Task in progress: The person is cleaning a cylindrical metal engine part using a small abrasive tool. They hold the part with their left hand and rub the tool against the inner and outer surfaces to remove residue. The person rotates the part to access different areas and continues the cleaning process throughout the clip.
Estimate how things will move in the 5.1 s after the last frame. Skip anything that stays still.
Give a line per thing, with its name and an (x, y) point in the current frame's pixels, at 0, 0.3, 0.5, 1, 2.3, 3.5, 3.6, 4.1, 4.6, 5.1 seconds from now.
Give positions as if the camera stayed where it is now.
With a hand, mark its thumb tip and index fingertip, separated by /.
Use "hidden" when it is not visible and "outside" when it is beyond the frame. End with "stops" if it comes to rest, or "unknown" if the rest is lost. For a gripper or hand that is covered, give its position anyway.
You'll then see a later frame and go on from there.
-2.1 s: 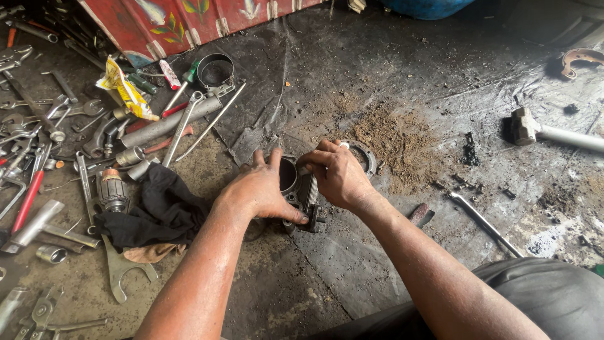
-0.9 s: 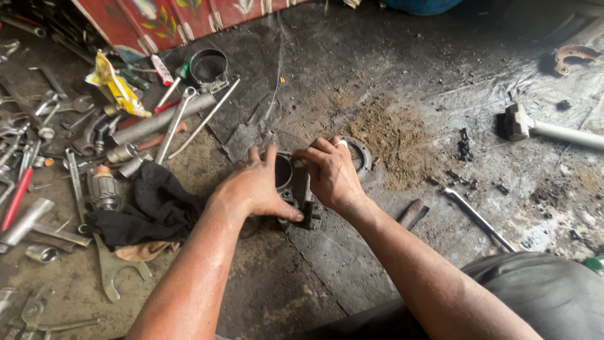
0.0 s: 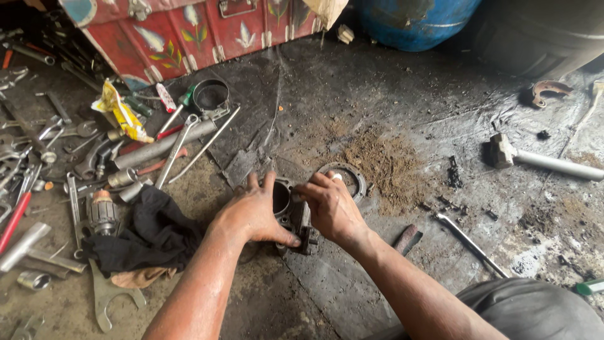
flat grey abrasive stone: (300, 213) (298, 215) (298, 214) (302, 207) (312, 218) (315, 218) (313, 219) (341, 258) stops
folded reddish-brown sandpaper: (408, 240) (408, 240) (408, 240) (408, 240) (408, 240) (408, 240) (408, 240) (395, 211) (382, 182) (316, 208)
left hand: (296, 248)/(269, 169) (296, 248)/(268, 169) (296, 249)/(268, 170) (298, 247)/(269, 167) (291, 243)/(269, 168) (284, 250)/(284, 173) (285, 248)/(284, 170) (282, 244)/(284, 168) (304, 214)/(275, 166) (278, 187)/(277, 174)
right hand: (306, 191)/(294, 188) (305, 190)/(294, 186) (307, 190)/(295, 190) (307, 187)/(299, 182) (308, 199)/(308, 193) (313, 193)/(308, 187) (311, 197)/(305, 193) (353, 213)/(364, 218) (381, 189)/(381, 194) (306, 211)/(314, 201)

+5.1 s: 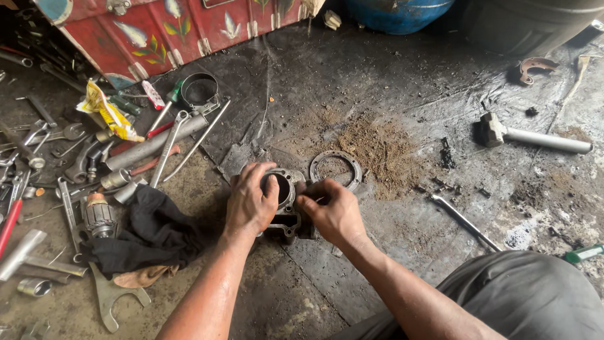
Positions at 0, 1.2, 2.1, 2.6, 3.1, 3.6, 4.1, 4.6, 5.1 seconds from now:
folded reddish-brown sandpaper: (312, 196) (312, 186) (313, 194) (314, 204) (296, 162) (295, 163) (288, 157) stops
right hand: (303, 200)/(309, 190) (303, 190)/(309, 190) (304, 197)/(312, 197) (309, 206)/(317, 209) (286, 165)/(294, 162) (287, 165)/(295, 164) (282, 156)/(293, 156) (294, 175)/(304, 179) (296, 177)/(307, 178)

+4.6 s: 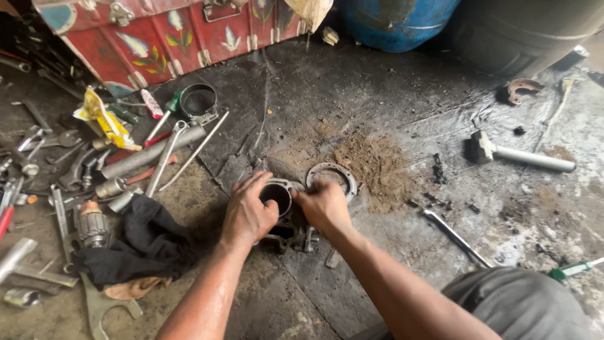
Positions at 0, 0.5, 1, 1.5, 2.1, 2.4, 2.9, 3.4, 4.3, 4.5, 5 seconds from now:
folded reddish-brown sandpaper: (289, 169) (288, 168) (287, 167) (285, 172) (309, 202) (283, 170) hidden hidden hidden hidden hidden
right hand: (295, 188)/(304, 192) (296, 189)/(306, 190) (282, 167)/(291, 170) (277, 172)/(290, 173) (293, 192)/(304, 196) (277, 167)/(287, 166) (281, 176)/(293, 175) (288, 186)/(301, 188) (290, 181)/(306, 187) (289, 178)/(304, 180) (289, 174)/(300, 176)

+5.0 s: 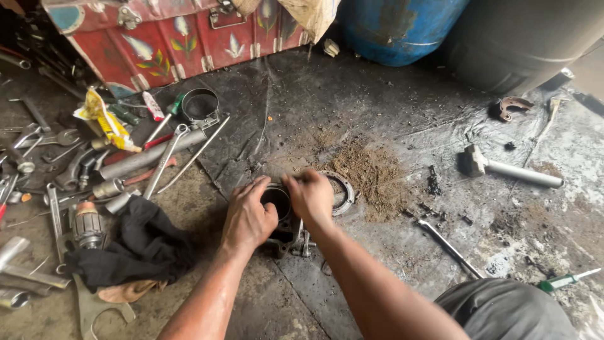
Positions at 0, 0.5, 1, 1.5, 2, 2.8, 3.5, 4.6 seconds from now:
folded reddish-brown sandpaper: hidden (281, 173) (261, 176) (259, 176) (263, 174) (262, 172) (261, 172) hidden
left hand: (265, 199)/(264, 175) (261, 199)/(257, 176) (267, 207)/(233, 162) (271, 206)/(234, 161) (266, 204)/(227, 158) (262, 202)/(226, 157) (267, 203)/(233, 158) (265, 201)/(240, 153)
right hand: (286, 179)/(297, 182) (269, 175)/(277, 174) (259, 182)/(262, 175) (255, 184)/(260, 181) (268, 187)/(274, 181) (263, 186)/(275, 180) (256, 183)/(266, 179) (287, 191)/(306, 195)

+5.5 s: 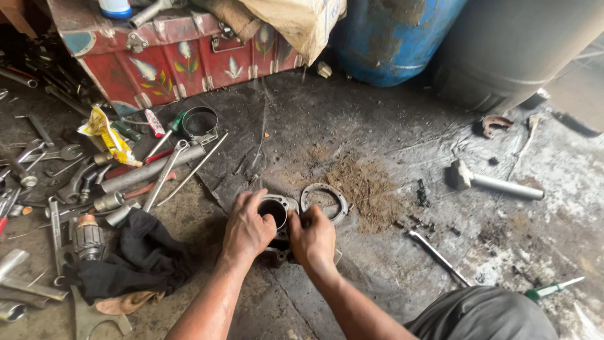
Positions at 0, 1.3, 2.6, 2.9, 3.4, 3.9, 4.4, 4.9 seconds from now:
metal engine cylinder block: (279, 228) (281, 226) (291, 230) (291, 233) (283, 234) (283, 234) (285, 231) (279, 225)
folded reddish-brown sandpaper: (304, 220) (321, 253) (304, 215) (301, 210) (323, 258) (349, 317) stops
black cloth rag: (132, 261) (132, 261) (132, 261) (132, 261) (132, 261) (221, 219) (291, 197) (348, 224)
left hand: (262, 215)/(259, 189) (286, 246)/(277, 195) (295, 266)/(275, 195) (296, 269)/(275, 196) (277, 244)/(249, 189) (212, 226)/(207, 211) (298, 266)/(250, 194) (296, 260)/(251, 194)
right hand: (290, 213)/(303, 222) (311, 263)/(324, 267) (298, 218)/(294, 214) (294, 210)/(294, 209) (320, 235)/(323, 233) (307, 242)/(298, 235) (281, 202)/(285, 189) (334, 204)/(338, 216)

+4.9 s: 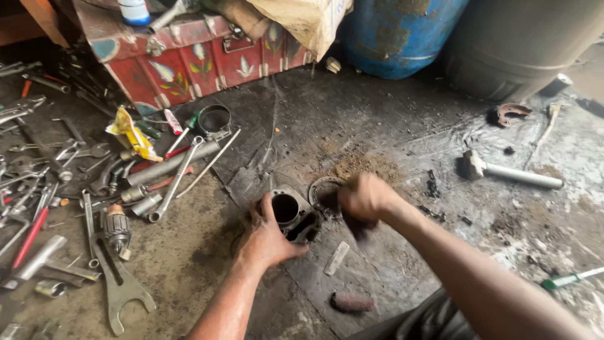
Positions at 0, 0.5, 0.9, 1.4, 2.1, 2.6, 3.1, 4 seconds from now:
folded reddish-brown sandpaper: (352, 301) (352, 301) (352, 301) (352, 301) (352, 301) (352, 301) (355, 302) (325, 207)
black cloth rag: (356, 215) (316, 208) (300, 205) (277, 235) (330, 208) (281, 192) (287, 209) (282, 208)
left hand: (307, 250)/(263, 188) (308, 249)/(262, 190) (293, 251)/(265, 193) (288, 256)/(286, 186) (261, 243)/(267, 185) (284, 193)/(286, 171) (289, 244)/(294, 191) (297, 253)/(278, 186)
right hand: (342, 196)/(347, 208) (315, 237)/(315, 228) (308, 222)/(313, 211) (303, 256)/(282, 242) (344, 213)/(333, 217) (347, 239)/(343, 237) (356, 312)/(348, 298) (321, 209)/(322, 201)

